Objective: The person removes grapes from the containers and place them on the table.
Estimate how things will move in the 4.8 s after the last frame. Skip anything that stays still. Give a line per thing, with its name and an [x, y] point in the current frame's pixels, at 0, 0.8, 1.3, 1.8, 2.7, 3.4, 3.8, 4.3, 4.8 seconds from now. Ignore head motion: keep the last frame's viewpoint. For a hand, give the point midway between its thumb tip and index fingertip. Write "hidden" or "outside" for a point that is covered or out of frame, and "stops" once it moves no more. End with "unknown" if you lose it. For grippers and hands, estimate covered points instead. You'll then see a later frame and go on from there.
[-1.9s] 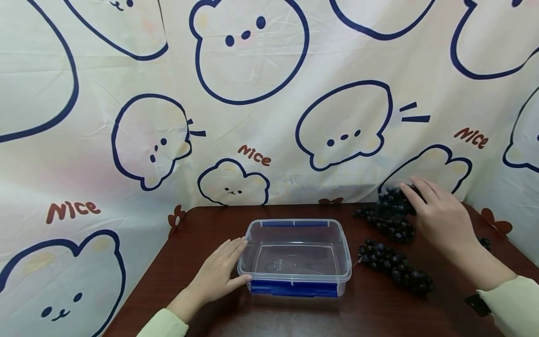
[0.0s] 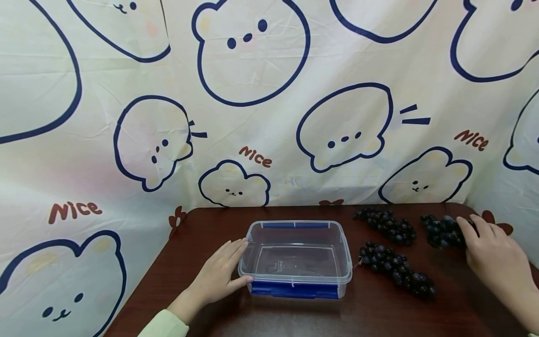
bunch of dark grapes: [446, 234] [448, 246] [449, 252] [451, 259] stops
right hand: [462, 229] [460, 245] [462, 254] [466, 260] [466, 266] stops

